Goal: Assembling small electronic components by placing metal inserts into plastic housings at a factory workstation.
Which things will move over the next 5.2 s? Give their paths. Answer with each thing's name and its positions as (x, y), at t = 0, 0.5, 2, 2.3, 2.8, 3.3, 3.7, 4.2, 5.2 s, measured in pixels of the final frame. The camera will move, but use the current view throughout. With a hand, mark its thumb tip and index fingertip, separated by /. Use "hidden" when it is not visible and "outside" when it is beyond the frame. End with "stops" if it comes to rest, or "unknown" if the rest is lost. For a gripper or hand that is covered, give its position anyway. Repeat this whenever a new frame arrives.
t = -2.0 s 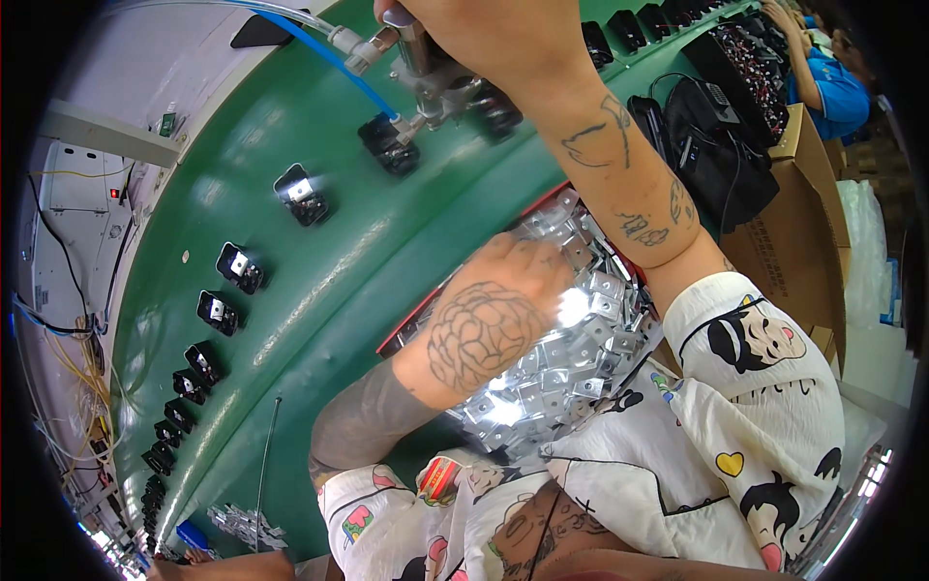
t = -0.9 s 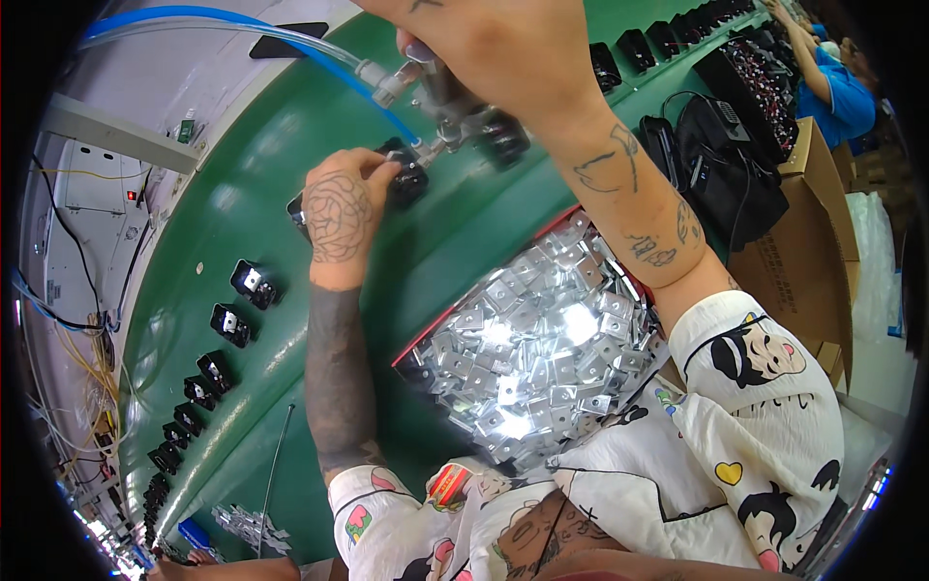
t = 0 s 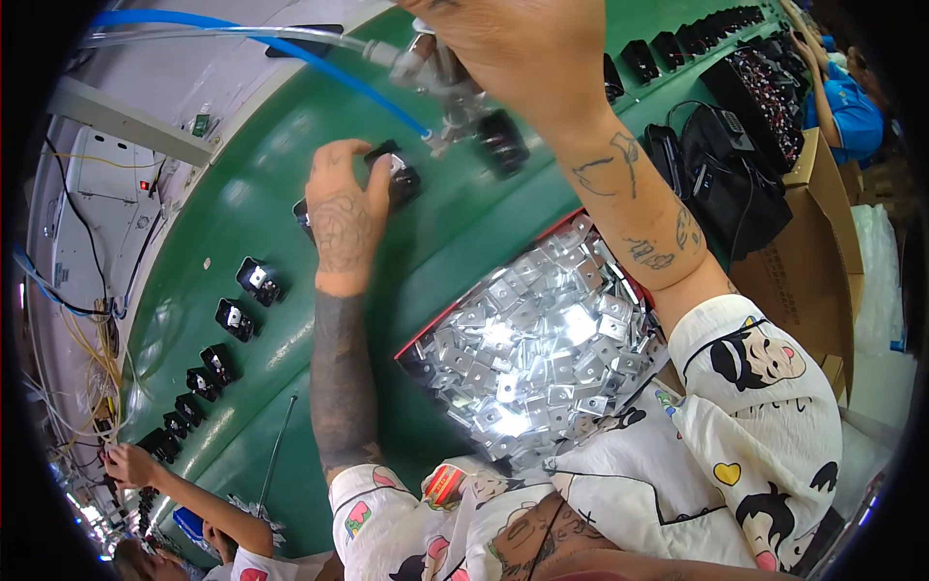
pneumatic screwdriver with blue hose: (447, 70) (509, 25) (509, 25) (392, 129) (476, 81) (426, 154) stops
black plastic housing: (393, 171) (356, 184) stops
black plastic housing: (501, 141) (501, 141) (501, 141) (501, 141) (487, 163) (435, 199) (444, 198) (445, 202) (444, 206)
silver metal insert: (393, 164) (354, 179) stops
left hand: (384, 164)/(370, 161) (413, 272)/(403, 290) (420, 244)/(411, 250) (456, 230)/(447, 213) (485, 184)/(465, 150) (459, 215)/(425, 179) (460, 213)/(427, 170) (464, 210)/(441, 179) (456, 224)/(429, 190)
right hand: (727, 1)/(800, 12) (400, 346)/(358, 371) unknown

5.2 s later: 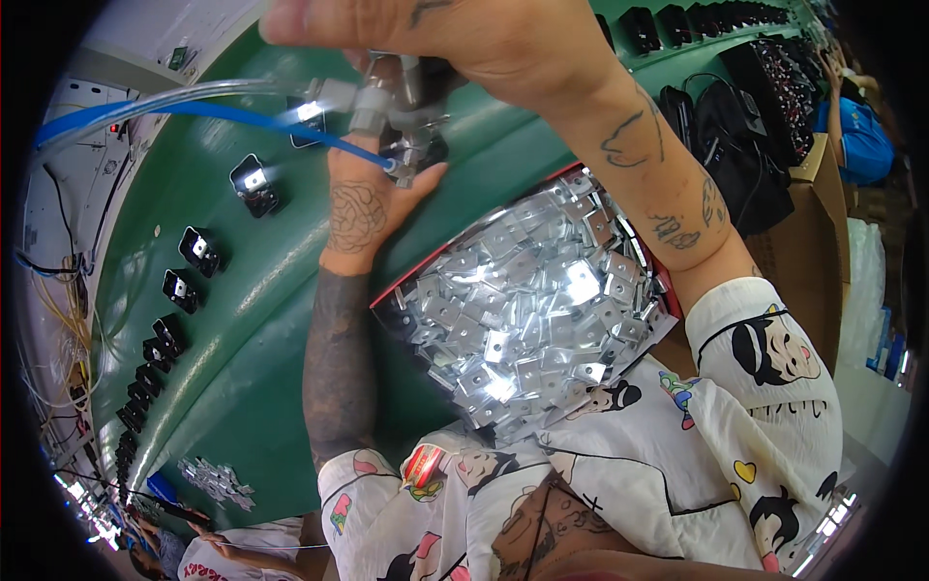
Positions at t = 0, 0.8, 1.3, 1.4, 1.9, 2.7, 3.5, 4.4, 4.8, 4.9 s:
pneumatic screwdriver with blue hose: (406, 84) (405, 88) (416, 38) (395, 61) (381, 92) (412, 35) (404, 59) (401, 55) (399, 56) (403, 48)
black plastic housing: (417, 153) (415, 148) (422, 148) (422, 147) (421, 149) (395, 141) (391, 139) (383, 142) (334, 130) (328, 131)
silver metal insert: hidden hidden hidden hidden hidden hidden hidden (347, 129) (333, 121) (327, 125)
left hand: (430, 174)/(400, 135) (435, 166)/(394, 118) (439, 167)/(400, 116) (440, 166)/(399, 114) (440, 165)/(399, 118) (429, 159)/(386, 111) (349, 142)/(334, 121) (371, 134)/(360, 128) (321, 133)/(312, 108) (298, 127)/(295, 96)
right hand: (277, 59)/outside (277, 61)/outside (266, 34)/outside (268, 42)/outside (253, 73)/(258, 1) (291, 3)/outside outside outside outside outside

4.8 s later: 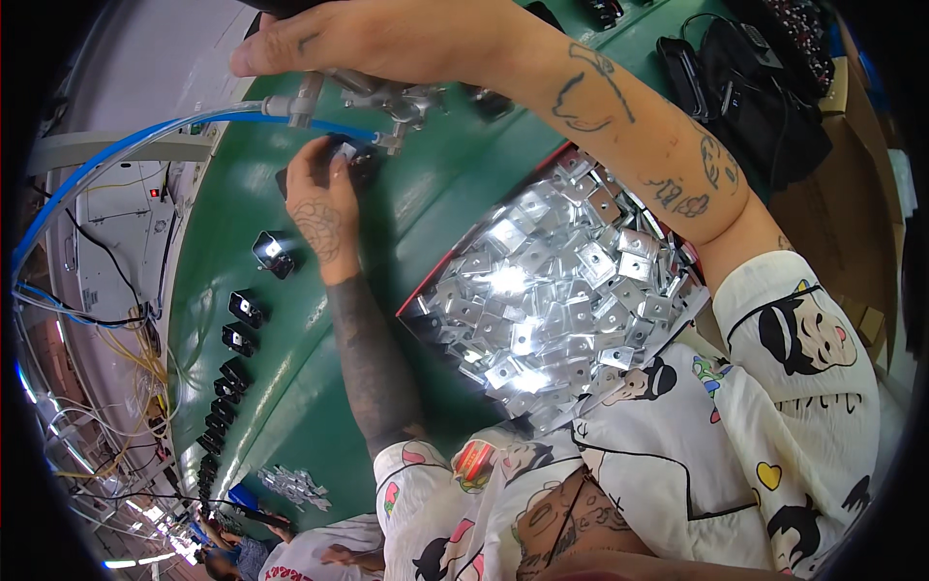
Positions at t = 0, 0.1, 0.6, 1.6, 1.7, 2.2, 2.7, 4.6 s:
pneumatic screwdriver with blue hose: (370, 87) (371, 79) (405, 30) (388, 122) (389, 118) (390, 118) (375, 105) hidden
black plastic housing: (350, 158) (333, 175) stops
black plastic housing: (489, 100) (489, 100) (468, 91) (439, 159) (440, 157) (439, 154) (442, 157) (433, 145)
silver metal insert: (345, 151) (330, 171) stops
silver metal insert: hidden (299, 179) hidden hidden hidden hidden hidden (391, 158)
left hand: (339, 163)/(325, 143) (314, 165)/(302, 140) (493, 121)/(454, 71) (467, 165)/(425, 136) (465, 166)/(421, 135) (464, 166)/(420, 132) (465, 167)/(422, 127) (396, 142)/(393, 169)
right hand: (252, 70)/(224, 23) (255, 59)/(228, 12) (273, 47)/(231, 24) (284, 149)/(240, 99) (285, 148)/(239, 95) (286, 131)/(232, 75) (251, 83)/(188, 38) unknown

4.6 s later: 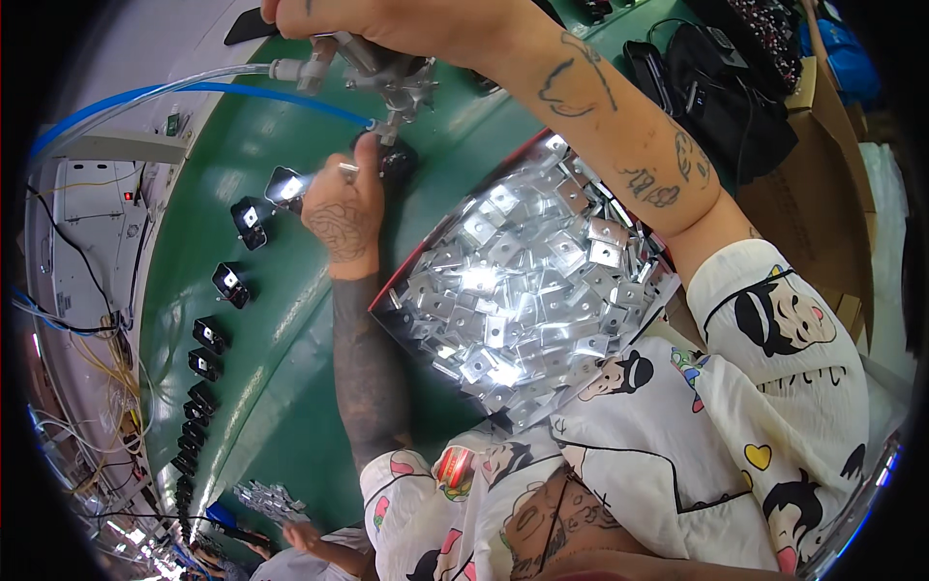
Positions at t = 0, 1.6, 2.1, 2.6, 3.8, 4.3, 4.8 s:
pneumatic screwdriver with blue hose: hidden hidden hidden (384, 32) (369, 80) (370, 38) (364, 76)
black plastic housing: (393, 158) (379, 164) (333, 155) stops
black plastic housing: (486, 80) (486, 80) (486, 80) (443, 115) (425, 126) (408, 134) (407, 131)
silver metal insert: (348, 168) (368, 152) (330, 152) stops
left hand: (357, 156)/(354, 183) (364, 158)/(350, 153) (415, 151)/(409, 115) (469, 131)/(425, 79) (448, 142)/(411, 101) (428, 144)/(394, 104) (433, 141)/(395, 100)

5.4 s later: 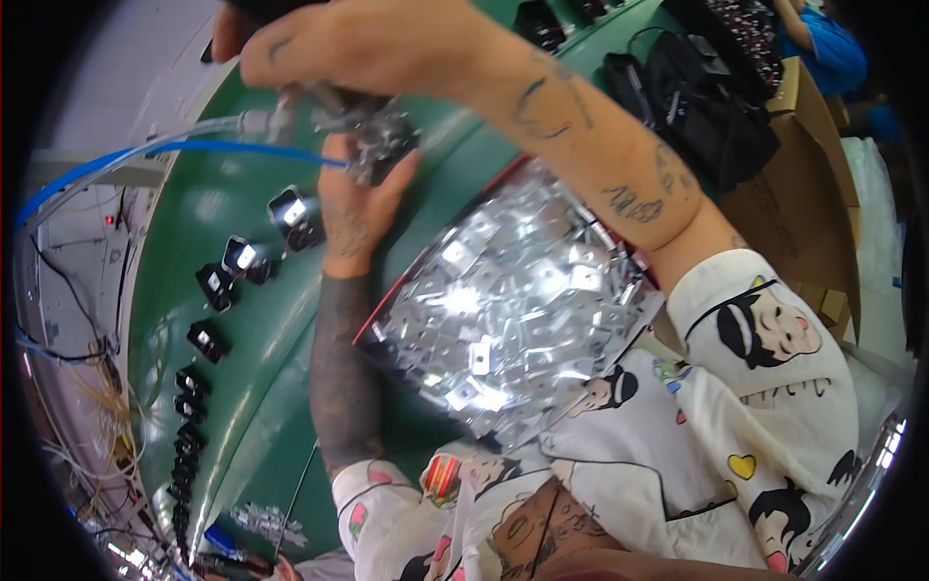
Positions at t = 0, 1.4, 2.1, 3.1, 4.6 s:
pneumatic screwdriver with blue hose: (345, 102) (386, 37) (373, 77) (371, 89) (356, 101)
black plastic housing: (385, 150) (364, 158) (376, 161) (355, 179) (293, 217)
black plastic housing: hidden (468, 76) (468, 76) (468, 76) (409, 153)
silver metal insert: hidden hidden (363, 150) hidden (287, 217)
left hand: (409, 162)/(374, 130) (365, 195)/(367, 171) (358, 173)/(356, 174) (352, 172)/(336, 157) (431, 175)/(398, 140)
right hand: (250, 75)/(217, 23) (261, 21)/outside (274, 13)/outside (272, 54)/outside (237, 73)/(219, 9)

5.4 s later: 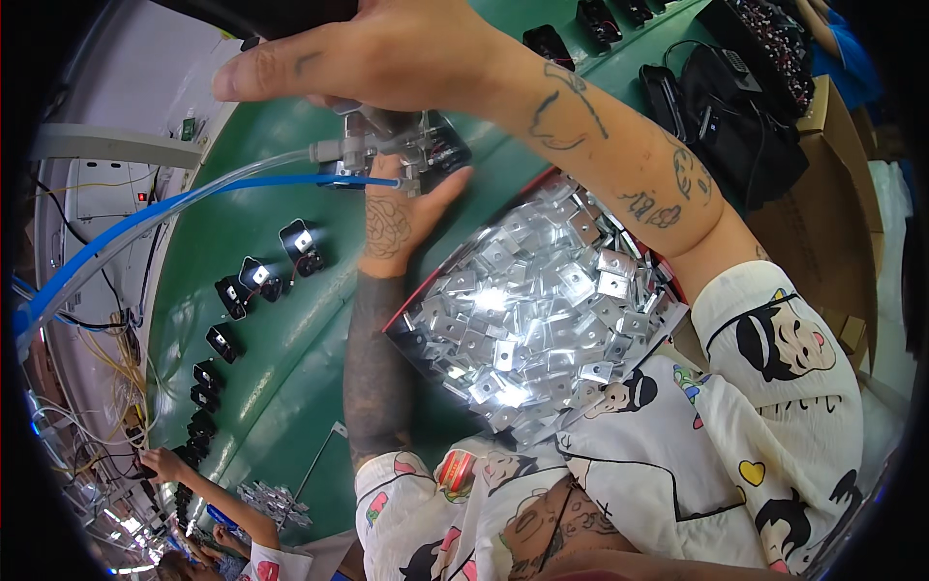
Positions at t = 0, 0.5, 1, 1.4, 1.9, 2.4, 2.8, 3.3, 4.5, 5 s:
pneumatic screwdriver with blue hose: (380, 119) (379, 133) (384, 109) (389, 105) (386, 106) (426, 58) (422, 69) (403, 65) (391, 66) outside
black plastic housing: (438, 150) (440, 154) (428, 145) (426, 148) (429, 152) (434, 157) (434, 157) (434, 157) (390, 158) (380, 142)
silver metal insert: hidden hidden hidden hidden hidden hidden hidden (510, 245) (383, 145) (379, 137)
left hand: (466, 172)/(429, 145) (463, 170)/(426, 143) (453, 163)/(414, 139) (450, 159)/(408, 137) (454, 170)/(418, 143) (499, 279)/(507, 254) (504, 274)/(511, 248) (496, 291)/(501, 275) (372, 156)/(363, 142) (503, 110)/(483, 64)
right hand: (219, 91)/(211, 33) (213, 88)/(208, 34) (241, 51)/(246, 4) (235, 57)/(239, 14) (247, 8)/outside outside outside (272, 41)/(257, 15) (237, 12)/outside outside

